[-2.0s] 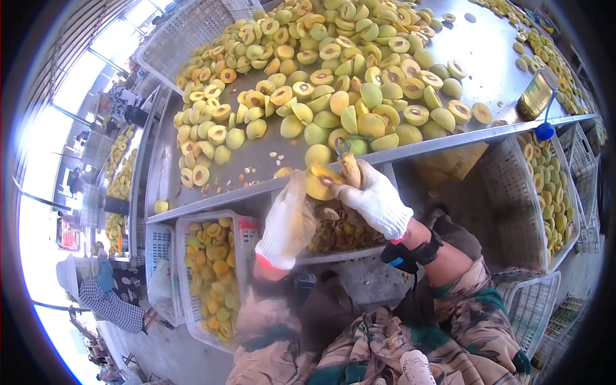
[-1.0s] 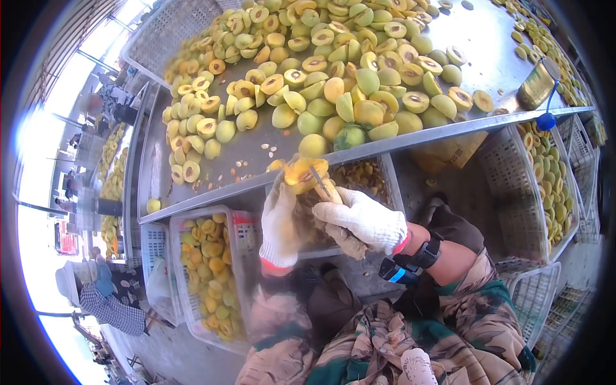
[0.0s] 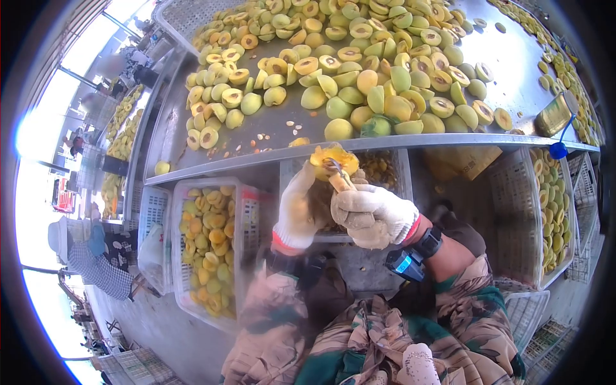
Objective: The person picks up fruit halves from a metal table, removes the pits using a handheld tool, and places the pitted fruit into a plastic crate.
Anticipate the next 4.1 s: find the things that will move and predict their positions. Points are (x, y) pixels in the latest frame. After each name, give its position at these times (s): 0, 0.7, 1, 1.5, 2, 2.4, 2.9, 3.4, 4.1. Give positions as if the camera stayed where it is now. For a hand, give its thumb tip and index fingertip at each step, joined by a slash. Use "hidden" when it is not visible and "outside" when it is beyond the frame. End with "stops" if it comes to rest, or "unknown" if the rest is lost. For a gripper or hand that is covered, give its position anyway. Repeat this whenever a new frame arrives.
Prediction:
wooden-handled pitting tool: (340, 180) (338, 189) (356, 202) (331, 201) (375, 148) (378, 149) (346, 157) (343, 168) (344, 182)
yellow-orange fruit half: (333, 161) (324, 172) (223, 214) hidden hidden hidden hidden hidden hidden
yellow-green fruit half: (274, 96) (274, 96) (274, 96) (274, 96) (274, 96) (288, 110) (312, 135) (328, 148) (332, 163)
left hand: (304, 159)/(340, 152) (304, 169)/(321, 162) (221, 217)/(216, 208) (161, 244)/(149, 249) (248, 108)/(245, 101) (282, 110)/(281, 94) (285, 123)/(306, 111) (313, 136)/(326, 128) (306, 136)/(342, 150)
right hand: (340, 201)/(339, 215) (340, 205)/(344, 218) (354, 206)/(359, 216) (330, 216)/(336, 223) (362, 166)/(365, 174) (367, 167)/(368, 170) (331, 174)/(332, 174) (333, 183)/(337, 175) (339, 209)/(344, 214)

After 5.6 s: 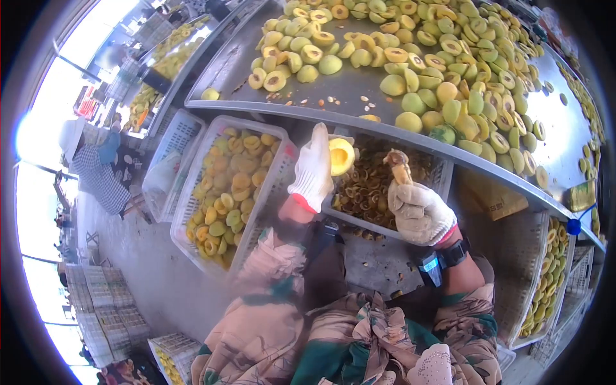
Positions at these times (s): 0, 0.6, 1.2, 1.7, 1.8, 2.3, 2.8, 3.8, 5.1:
wooden-handled pitting tool: (400, 172) (383, 174) (442, 168) (486, 160) (491, 159) (474, 155) (432, 161) (416, 164) (409, 165)
yellow-green fruit half: (339, 157) (368, 170) (228, 194) hidden hidden hidden hidden hidden hidden
yellow fruit half: (408, 123) (408, 123) (408, 123) (408, 123) (410, 122) (413, 102) (408, 137) (405, 143) (407, 145)
left hand: (322, 126)/(345, 141) (365, 169)/(367, 155) (228, 191)/(219, 178) (418, 120)/(410, 100) (415, 122)/(407, 106) (422, 97)/(419, 94) (387, 103)/(414, 114) (397, 115)/(406, 120) (394, 114)/(411, 123)
right hand: (403, 190)/(400, 199) (375, 190)/(375, 175) (422, 179)/(421, 180) (469, 161)/(466, 165) (474, 161)/(470, 164) (460, 160)/(454, 157) (422, 167)/(414, 180) (404, 178)/(397, 185) (400, 182)/(396, 182)

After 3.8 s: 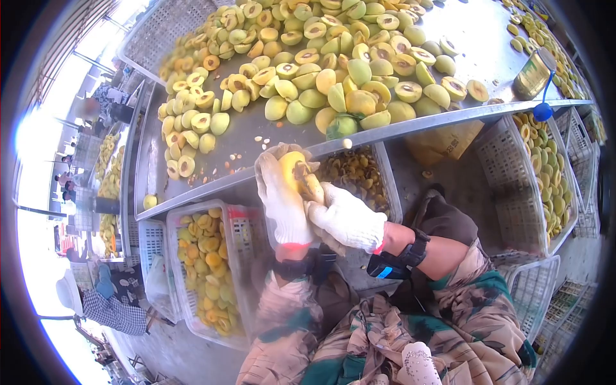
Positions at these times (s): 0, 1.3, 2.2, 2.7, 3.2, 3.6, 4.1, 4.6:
wooden-handled pitting tool: (312, 186) (311, 186) (309, 193) (311, 195) (310, 200) (308, 205) (305, 210) (303, 213)
yellow fruit half: (294, 170) (296, 171) (293, 177) (295, 176) (298, 181) (300, 184) (298, 189) (297, 191)
left hand: (264, 156)/(283, 148) (259, 158)/(289, 147) (267, 162)/(288, 159) (259, 157)/(292, 159) (264, 157)/(303, 161) (263, 156)/(302, 167) stops
right hand: (304, 208)/(306, 215) (308, 210)/(312, 207) (306, 217)/(305, 210) (307, 218)/(307, 222) (305, 226)/(310, 229) (304, 230)/(309, 234) (304, 234)/(309, 237) (299, 237)/(307, 238)

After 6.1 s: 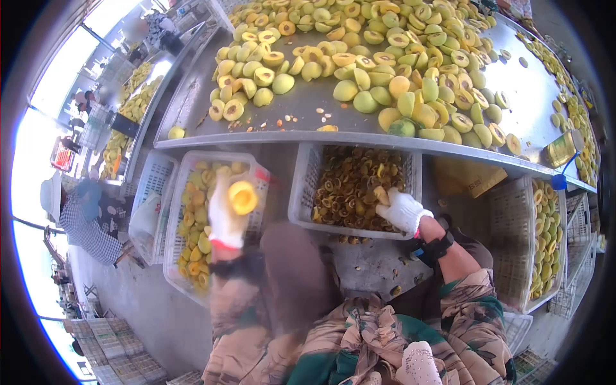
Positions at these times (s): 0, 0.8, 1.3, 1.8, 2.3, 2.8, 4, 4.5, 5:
wooden-handled pitting tool: (381, 195) (407, 175) (375, 166) (363, 176) (361, 180) (360, 182) (368, 187) (364, 186) (402, 160)
yellow-green fruit half: (346, 90) (347, 93) (346, 145) (347, 159) (357, 156) (351, 161) (216, 256) hidden hidden
left hand: (230, 177)/(250, 178) (348, 101)/(338, 79) (330, 137)/(343, 122) (337, 147)/(345, 136) (343, 139)/(356, 139) (328, 128)/(358, 145) (195, 250)/(205, 251) (158, 250)/(163, 256) (329, 52)/(325, 47)
right hand: (377, 206)/(388, 200) (400, 190)/(403, 187) (364, 183)/(359, 179) (355, 191)/(362, 191) (351, 197)/(346, 200) (351, 203)/(348, 206) (364, 195)/(367, 204) (354, 201)/(362, 208) (389, 173)/(389, 176)

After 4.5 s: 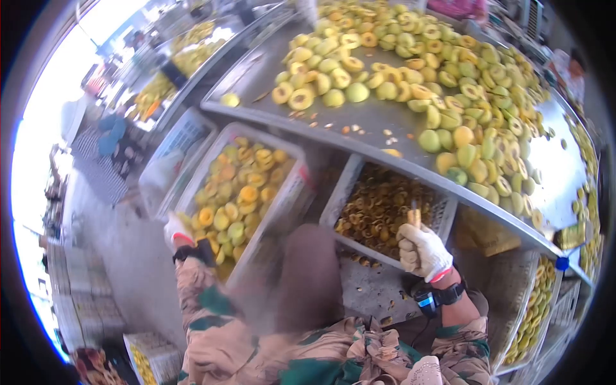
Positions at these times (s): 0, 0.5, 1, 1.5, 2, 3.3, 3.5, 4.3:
wooden-handled pitting tool: (415, 218) (457, 206) (466, 209) (444, 195) (436, 201) (441, 202) (445, 202) (426, 201)
golden-yellow fruit half: hidden hidden (425, 103) (423, 162) (439, 181) (431, 185) (436, 185) (422, 183)
left hand: (171, 210)/(173, 217) (421, 84)/(415, 76) (428, 110)/(422, 90) (413, 133)/(418, 139) (435, 148)/(446, 165) (432, 141)/(433, 166) (438, 141)/(442, 168) (421, 146)/(432, 170)
right hand: (402, 229)/(406, 237) (446, 215)/(442, 216) (456, 215)/(449, 211) (435, 205)/(426, 204) (428, 212)/(421, 212) (433, 221)/(433, 225) (439, 220)/(442, 225) (422, 216)/(421, 221)

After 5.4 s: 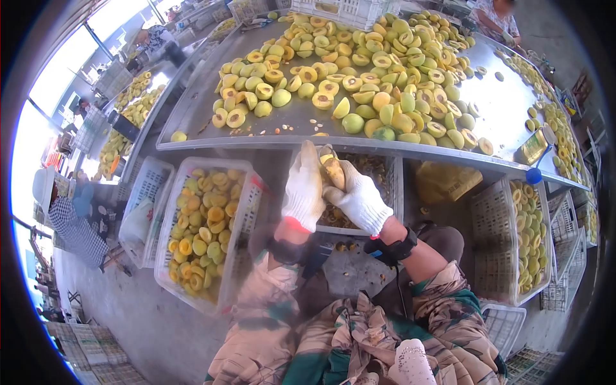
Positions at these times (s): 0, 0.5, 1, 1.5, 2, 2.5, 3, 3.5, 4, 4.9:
wooden-handled pitting tool: (333, 171) (339, 181) (322, 167) (376, 158) (335, 62) (273, 37) (257, 41) (276, 59) (248, 47) (328, 27)
golden-yellow fruit half: (326, 157) (312, 184) (249, 191) hidden hidden hidden hidden hidden hidden hidden
heap of yellow-green fruit halves: (252, 83) (252, 83) (252, 83) (252, 83) (252, 83) (252, 83) (259, 105) (286, 134) (302, 157) (302, 157)
left hand: (312, 147)/(324, 148) (307, 171)/(315, 166) (223, 177)/(242, 173) (198, 275)/(180, 272) (191, 124)/(189, 122) (211, 65)/(209, 70) (233, 56)/(233, 60) (259, 69)/(262, 69) (222, 63)/(224, 68) (277, 51)/(272, 57)
right hand: (327, 191)/(329, 169) (324, 198)/(329, 184) (306, 177)/(306, 176) (356, 173)/(360, 170) (329, 72)/(338, 70) (274, 39)/(281, 36) (256, 46)/(263, 44) (277, 63)/(283, 63) (250, 52)/(255, 48) (323, 34)/(334, 33)

